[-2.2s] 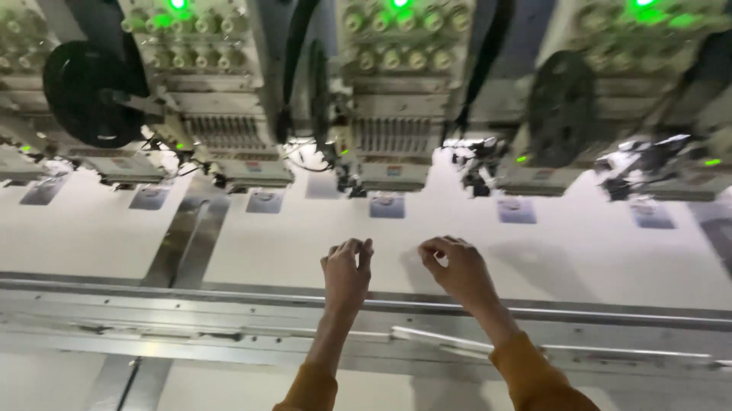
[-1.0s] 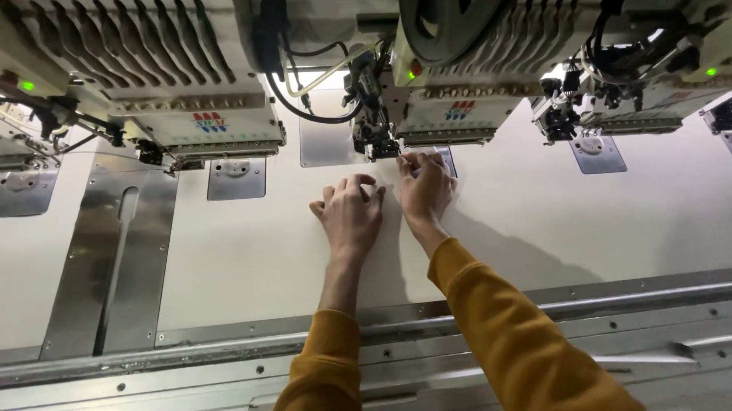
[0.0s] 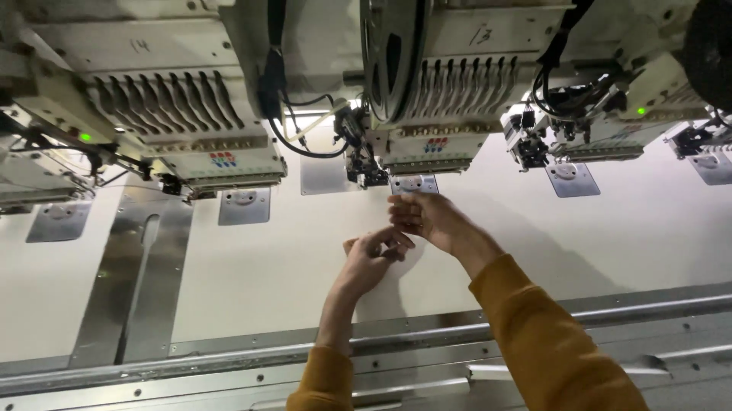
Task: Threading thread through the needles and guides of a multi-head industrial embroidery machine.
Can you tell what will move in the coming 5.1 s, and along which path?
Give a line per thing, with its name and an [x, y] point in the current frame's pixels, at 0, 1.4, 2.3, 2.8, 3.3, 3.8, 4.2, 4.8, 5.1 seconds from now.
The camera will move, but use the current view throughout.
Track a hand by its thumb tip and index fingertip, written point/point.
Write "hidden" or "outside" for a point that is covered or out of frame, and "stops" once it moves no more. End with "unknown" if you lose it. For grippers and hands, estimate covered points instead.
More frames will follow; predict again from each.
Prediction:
thin white thread: [398, 223] [395, 210] [376, 199] [378, 114] [369, 204] [354, 176] [340, 167] [327, 157] [329, 154]
left hand: [403, 251]/[411, 244] [362, 215]/[371, 217] [351, 194]/[355, 188] [370, 126]/[372, 116] [339, 209]/[347, 215] [349, 178]/[348, 192] [346, 171]/[345, 187] [340, 172]/[343, 182] [340, 172]/[340, 183]
right hand: [401, 196]/[390, 198] [424, 206]/[429, 192] [407, 228]/[396, 214] [393, 99]/[414, 80] [403, 197]/[387, 210] [359, 171]/[369, 165] [332, 166]/[355, 166] [314, 155]/[347, 164] [317, 145]/[345, 167]

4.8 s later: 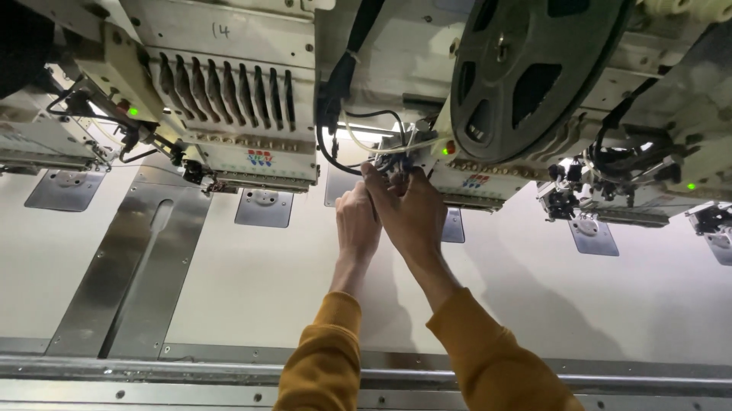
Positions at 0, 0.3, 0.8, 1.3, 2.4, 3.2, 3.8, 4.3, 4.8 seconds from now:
thin white thread: [367, 175] [370, 172] [379, 204] [634, 277] outside outside hidden hidden hidden
left hand: [373, 191]/[373, 201] [373, 191]/[370, 202] [379, 210]/[377, 222] [626, 364]/[609, 390] [730, 193]/[695, 186] outside/[701, 244] [488, 358]/[487, 376] [363, 241]/[358, 241] [356, 205]/[354, 202]
right hand: [363, 172]/[390, 187] [369, 163]/[387, 189] [390, 204]/[405, 193] [651, 270]/[641, 265] outside outside [518, 353]/[506, 348] [392, 250]/[388, 248] [378, 216]/[374, 214]

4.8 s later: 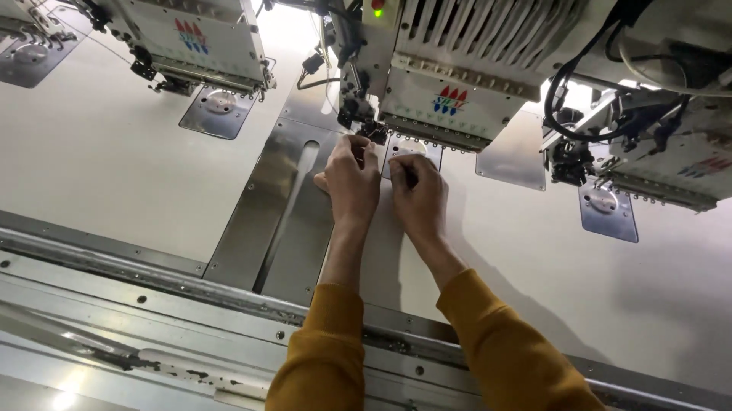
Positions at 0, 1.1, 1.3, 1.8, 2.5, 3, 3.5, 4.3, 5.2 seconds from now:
thin white thread: [383, 154] [391, 165] [393, 170] [397, 152] [419, 125] [406, 149] [432, 164] [430, 172] [426, 136]
left hand: [370, 147]/[368, 143] [379, 154]/[375, 157] [378, 154]/[377, 158] [379, 147]/[380, 152] [398, 118]/[398, 124] [395, 116]/[396, 117] [446, 134]/[447, 129] [431, 162]/[429, 164] [411, 138]/[420, 143]
right hand: [394, 163]/[390, 160] [400, 168]/[401, 165] [404, 177]/[405, 174] [406, 161]/[405, 155] [444, 130]/[445, 127] [422, 194]/[419, 188] [421, 201]/[418, 193] [424, 184]/[421, 177] [437, 129]/[432, 125]

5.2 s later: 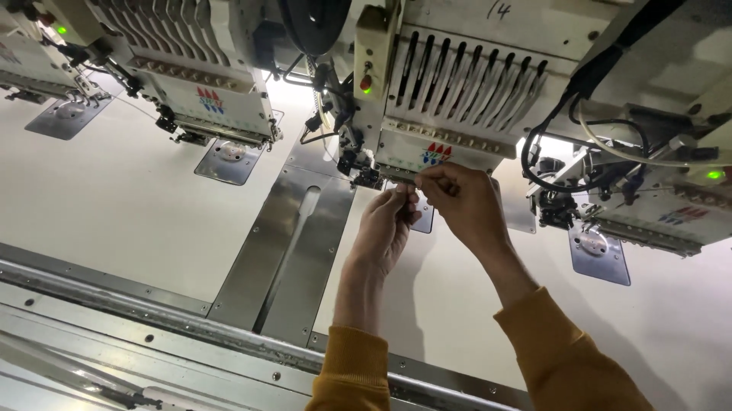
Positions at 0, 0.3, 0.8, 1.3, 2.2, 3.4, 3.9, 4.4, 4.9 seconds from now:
thin white thread: [415, 185] [415, 178] [410, 175] [411, 175] [413, 180] [410, 183] [413, 225] [400, 234] [396, 216]
left hand: [403, 186]/[411, 191] [398, 188]/[406, 189] [395, 183]/[403, 182] [400, 186]/[407, 182] [401, 184]/[406, 187] [411, 190]/[408, 189] [412, 257]/[408, 253] [396, 220]/[399, 223] [367, 199]/[373, 198]
right hand: [424, 180]/[419, 176] [429, 166]/[423, 162] [425, 166]/[422, 165] [424, 168]/[422, 167] [432, 177]/[427, 173] [418, 178]/[415, 174] [417, 217]/[414, 212] [410, 256]/[404, 252] [412, 217]/[410, 224]

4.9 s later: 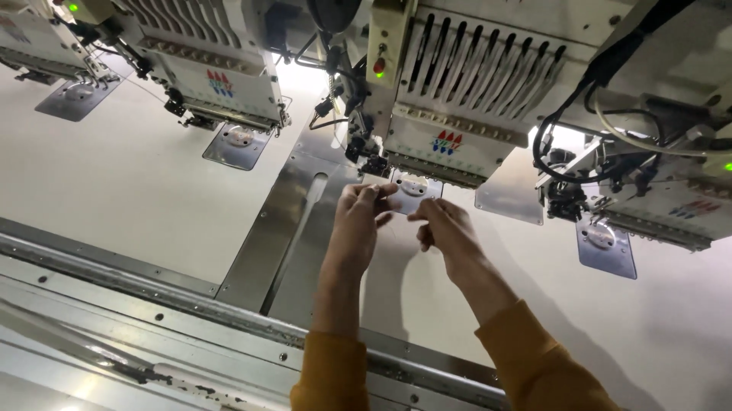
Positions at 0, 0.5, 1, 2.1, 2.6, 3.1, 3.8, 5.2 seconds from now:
thin white thread: [403, 207] [418, 209] [423, 214] [415, 210] [415, 213] [412, 218] [411, 216] [406, 188]
left hand: [374, 189]/[381, 188] [412, 217]/[421, 219] [420, 203]/[424, 198] [399, 181]/[404, 210] [412, 203]/[410, 216] [404, 199]/[408, 211] [405, 200]/[409, 216] [395, 188]/[391, 207]
right hand: [419, 208]/[417, 215] [421, 197]/[419, 198] [428, 248]/[422, 245] [427, 212]/[422, 213] [427, 211]/[422, 210] [422, 211]/[420, 209] [422, 214]/[417, 210] [413, 187]/[415, 185]

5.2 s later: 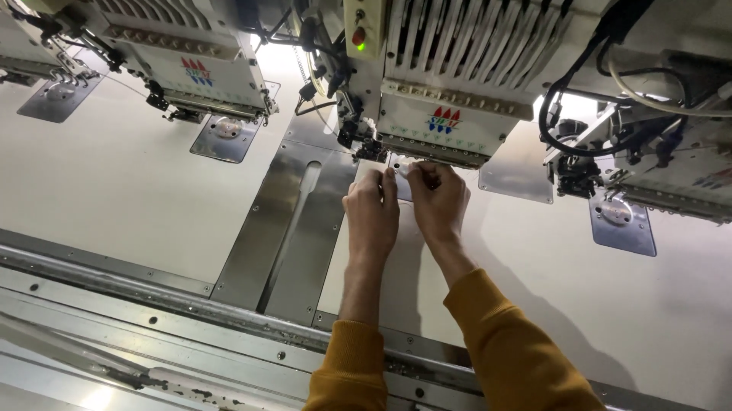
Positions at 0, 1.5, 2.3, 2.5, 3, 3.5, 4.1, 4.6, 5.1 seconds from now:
thin white thread: [404, 170] [416, 172] [415, 172] [416, 172] [410, 181] [410, 193] [406, 193] [412, 186] [421, 174]
left hand: [391, 171]/[389, 191] [391, 171]/[389, 187] [392, 171]/[391, 187] [393, 172]/[392, 186] [394, 172]/[393, 180] [405, 181]/[406, 200] [398, 186]/[394, 191] [398, 168]/[394, 200] [401, 196]/[409, 163]
right hand: [410, 169]/[413, 167] [419, 175]/[422, 172] [420, 173]/[423, 169] [421, 171]/[425, 167] [417, 183]/[420, 178] [417, 198]/[412, 194] [413, 198]/[412, 197] [421, 196]/[418, 192] [426, 180]/[427, 180]

